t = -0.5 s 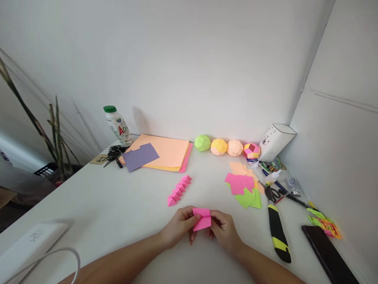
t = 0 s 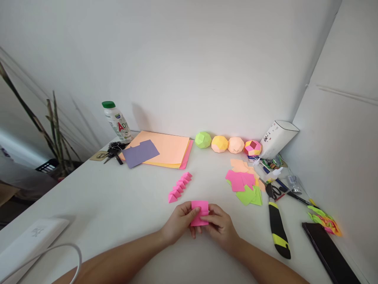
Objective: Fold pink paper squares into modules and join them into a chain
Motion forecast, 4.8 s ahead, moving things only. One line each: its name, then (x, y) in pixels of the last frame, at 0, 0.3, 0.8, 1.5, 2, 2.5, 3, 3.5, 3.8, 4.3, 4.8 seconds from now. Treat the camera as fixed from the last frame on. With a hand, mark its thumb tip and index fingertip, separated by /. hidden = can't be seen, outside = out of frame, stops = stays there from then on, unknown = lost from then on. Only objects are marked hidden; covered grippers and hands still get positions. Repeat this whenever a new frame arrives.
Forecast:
left hand: (203, 205)/(203, 214) (203, 207)/(203, 215) (207, 217)/(207, 220) (208, 218)/(206, 222) (205, 214)/(202, 217) (204, 214)/(202, 217) (204, 215)/(203, 219) (205, 215)/(202, 218) (205, 213)/(201, 222) (205, 216)/(200, 225) (205, 219)/(200, 226)
right hand: (206, 222)/(199, 222) (206, 219)/(201, 224) (207, 216)/(207, 221) (209, 215)/(208, 219) (208, 212)/(207, 209) (208, 212)/(206, 222) (207, 212)/(207, 223) (207, 212)/(207, 224) (207, 212)/(206, 223) (206, 217)/(207, 224) (208, 221)/(211, 223)

